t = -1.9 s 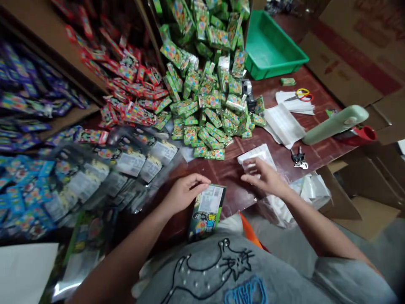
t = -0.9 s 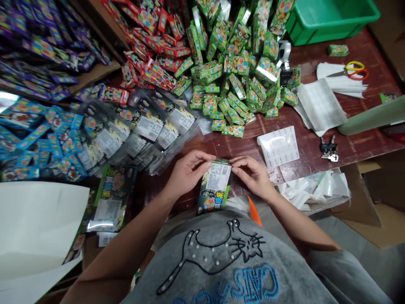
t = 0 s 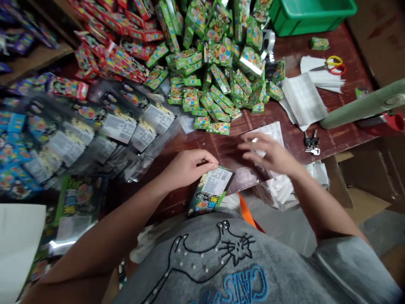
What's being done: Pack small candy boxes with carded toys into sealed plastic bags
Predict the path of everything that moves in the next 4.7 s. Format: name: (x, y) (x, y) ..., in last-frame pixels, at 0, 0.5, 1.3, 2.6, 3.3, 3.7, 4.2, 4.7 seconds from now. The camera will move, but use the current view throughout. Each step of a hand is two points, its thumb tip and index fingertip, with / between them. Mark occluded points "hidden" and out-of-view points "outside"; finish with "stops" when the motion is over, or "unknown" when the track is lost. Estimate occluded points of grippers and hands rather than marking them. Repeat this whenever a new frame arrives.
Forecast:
green and black candy pack sleeve: (211, 191) (225, 186) (222, 188) (196, 197) (158, 207) (167, 204) (160, 210) (154, 220)
white sticker sheet: (266, 142) (259, 146) (252, 148) (249, 149) stops
left hand: (217, 166)/(216, 167) (245, 161)/(243, 166) (238, 161)/(238, 164) (199, 178)/(194, 170) (155, 204)/(148, 195) (159, 196)/(149, 181) (153, 196)/(149, 184) (147, 192)/(149, 190)
right hand: (245, 156)/(236, 149) (258, 132)/(256, 131) (253, 130)/(254, 124) (200, 172)/(199, 167) (173, 182)/(182, 141) unknown

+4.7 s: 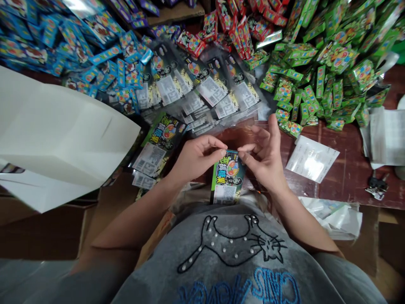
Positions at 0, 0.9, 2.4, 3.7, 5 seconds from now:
green and black candy pack sleeve: (228, 177) (230, 180) (143, 153) stops
green and black candy pack sleeve: hidden hidden (218, 98) (235, 154) (214, 139)
left hand: (227, 151)/(225, 150) (232, 160)/(230, 158) (145, 185)/(129, 167) (238, 148)/(234, 150) (223, 114)/(221, 108)
right hand: (239, 150)/(276, 112) (242, 155)/(239, 122) (226, 121)/(225, 119) (239, 142)/(243, 145) (192, 58)/(201, 38)

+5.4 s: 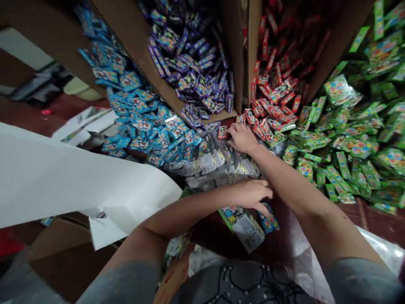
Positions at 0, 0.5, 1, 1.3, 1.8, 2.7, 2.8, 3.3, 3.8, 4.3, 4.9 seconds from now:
green and black candy pack sleeve: (242, 224) (242, 224) (242, 224) (242, 224) (242, 224) (242, 224) (242, 224) (242, 224) (239, 221) (225, 243) (229, 246)
small blue candy box: (268, 219) (267, 215) (267, 215) (267, 215) (264, 211) (260, 205) (261, 205) (266, 214) (266, 212) (268, 214) (260, 236)
small purple candy box: hidden hidden (204, 102) (227, 157) (285, 208) (283, 211) (283, 212) (282, 213) hidden hidden hidden
small red candy box: (223, 132) (221, 133) (227, 130) (231, 127) (305, 228) (301, 226) (301, 225) (298, 222) stops
small green candy box: hidden hidden hidden hidden (317, 201) (317, 201) (317, 201) (320, 229) stops
left hand: (265, 214)/(265, 202) (206, 90)/(207, 89) (217, 116)/(202, 87) (228, 158)/(224, 143) (284, 228)/(287, 208) (301, 237)/(305, 212) (297, 236)/(304, 211) (267, 250)/(280, 211) (242, 246)/(261, 247) (246, 253)/(244, 220) (241, 255)/(237, 220)
right hand: (229, 142)/(227, 131) (225, 128)/(223, 128) (220, 134)/(219, 126) (237, 130)/(234, 123) (311, 250)/(302, 228) (351, 248)/(360, 228) (346, 243)/(364, 221) (330, 253)/(332, 222) (264, 235)/(265, 200) (265, 230)/(266, 199) (260, 263)/(248, 219)

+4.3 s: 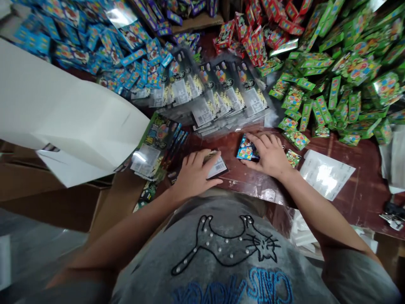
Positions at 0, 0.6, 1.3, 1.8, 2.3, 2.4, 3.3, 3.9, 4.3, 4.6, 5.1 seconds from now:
green and black candy pack sleeve: (199, 167) (203, 170) (208, 165) (214, 163) (217, 163) (219, 161) (220, 162) (222, 161) (225, 159) (252, 151) (247, 162)
small blue candy box: (246, 149) (235, 166) (236, 163) hidden hidden hidden hidden hidden hidden hidden hidden
small purple candy box: hidden hidden (250, 162) (244, 160) (242, 165) (244, 164) hidden hidden hidden hidden hidden
small red candy box: (273, 152) (273, 152) (273, 152) (273, 152) (273, 152) (271, 156) (249, 164) hidden hidden hidden hidden
small green candy box: (292, 159) (292, 159) (292, 159) (292, 159) (292, 159) (292, 159) (292, 159) (259, 166) (257, 162) (265, 132) hidden
left hand: (221, 180)/(221, 153) (217, 182)/(215, 154) (218, 180)/(220, 150) (224, 178)/(226, 148) (225, 177)/(235, 156) (225, 176)/(237, 158) (233, 175)/(246, 154) (235, 177)/(244, 151) (238, 174)/(247, 148) (256, 153)/(247, 122) (244, 140)/(243, 139)
right hand: (241, 160)/(246, 133) (232, 184)/(225, 150) (253, 176)/(242, 155) (243, 178)/(237, 153) (248, 188)/(255, 144) (263, 178)/(266, 143) (254, 184)/(261, 144) (259, 177)/(252, 157) (257, 174)/(249, 153) (268, 151)/(273, 134) (263, 151)/(264, 144)

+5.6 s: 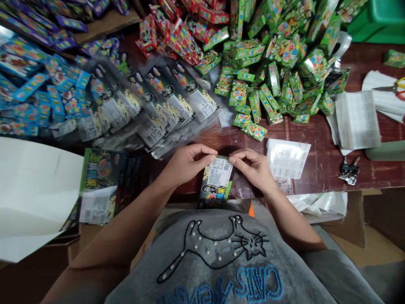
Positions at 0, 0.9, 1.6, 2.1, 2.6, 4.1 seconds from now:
green and black candy pack sleeve: (216, 182) (252, 188) (250, 187) (253, 185) (222, 191) (195, 190)
left hand: (216, 157)/(217, 155) (274, 171)/(274, 172) (271, 168)/(272, 169) (263, 165)/(266, 163) (227, 170)/(230, 164) (187, 182)/(181, 161)
right hand: (230, 161)/(231, 161) (302, 145)/(295, 137) (304, 140)/(311, 110) (295, 172)/(327, 125) (234, 168)/(251, 134) (211, 171)/(221, 162)

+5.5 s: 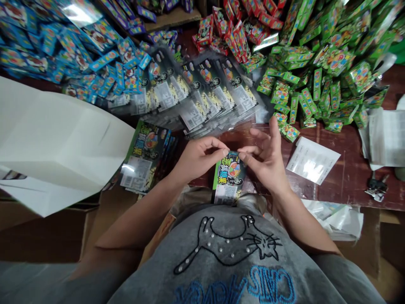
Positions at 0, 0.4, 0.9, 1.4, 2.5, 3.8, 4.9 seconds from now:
green and black candy pack sleeve: (229, 177) (227, 180) (232, 185) (213, 187) hidden hidden hidden
stack of filled candy packs: (150, 160) (150, 160) (150, 160) (150, 160) (156, 177) (81, 172) (81, 160)
left hand: (229, 151)/(228, 151) (229, 162)/(229, 159) (234, 163)/(235, 162) (206, 170)/(213, 165) (152, 207)/(127, 183) (116, 190)/(63, 171) (223, 160)/(221, 164)
right hand: (242, 155)/(275, 116) (249, 169)/(285, 133) (240, 166)/(229, 143) (222, 165)/(203, 148) (188, 165)/(145, 152) (127, 169)/(83, 141) (224, 138)/(221, 125)

